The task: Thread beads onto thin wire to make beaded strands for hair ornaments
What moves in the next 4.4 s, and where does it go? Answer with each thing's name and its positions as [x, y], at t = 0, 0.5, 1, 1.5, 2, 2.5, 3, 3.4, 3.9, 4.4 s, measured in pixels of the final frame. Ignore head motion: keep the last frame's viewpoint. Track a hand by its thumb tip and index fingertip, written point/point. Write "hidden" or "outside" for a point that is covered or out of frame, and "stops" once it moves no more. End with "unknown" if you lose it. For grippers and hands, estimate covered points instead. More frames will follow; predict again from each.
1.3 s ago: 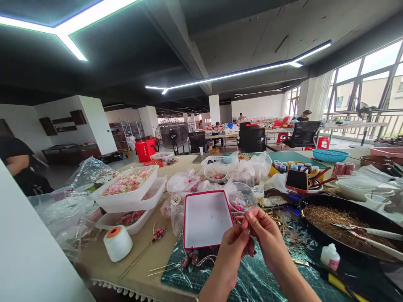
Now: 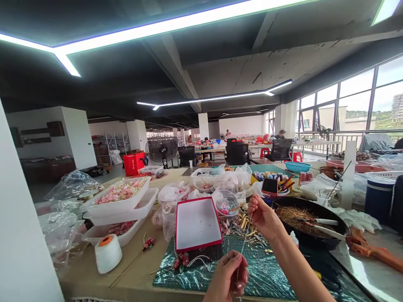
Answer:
thin beaded strand: [241, 256] [247, 252] [236, 236] [234, 234] [230, 234] [228, 239] [228, 236] [229, 237] [229, 235] [232, 232]
left hand: [241, 253]/[245, 266] [242, 244]/[250, 248] [232, 203]/[233, 202] [231, 199]/[232, 199] [227, 197]/[226, 198] [224, 197]/[224, 198] [224, 198]/[224, 200] [224, 198]/[223, 200] [224, 199]/[222, 201] [218, 196]/[218, 198]
right hand: [256, 196]/[259, 200] [247, 199]/[247, 199] [232, 197]/[231, 198] [230, 195]/[230, 195] [228, 204]/[227, 207] [229, 203]/[226, 206] [227, 203]/[226, 207] [227, 204]/[226, 208] [226, 204]/[226, 206] [233, 204]/[231, 203]

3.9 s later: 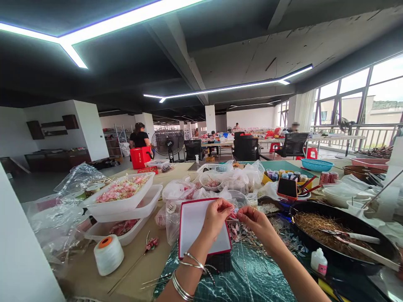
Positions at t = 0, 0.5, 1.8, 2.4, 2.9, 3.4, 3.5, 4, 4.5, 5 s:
thin beaded strand: [244, 257] [247, 253] [235, 222] [237, 228] [241, 228] [245, 239] [245, 238] [251, 246] [261, 253] [259, 248]
left hand: [236, 209]/[234, 209] [229, 205]/[228, 206] [223, 199]/[223, 201] [224, 194]/[225, 196] [244, 205]/[243, 195] [248, 201]/[244, 199] [249, 203]/[247, 201] [253, 236]/[259, 243] [254, 261]/[267, 268] [247, 260]/[258, 270]
right hand: [239, 215]/[238, 216] [247, 215]/[244, 213] [248, 238]/[248, 246] [248, 247]/[248, 254] [255, 213]/[247, 206] [253, 198]/[252, 202] [256, 194]/[255, 198] [270, 174]/[271, 180] [288, 181]/[293, 187] [283, 182]/[286, 186]

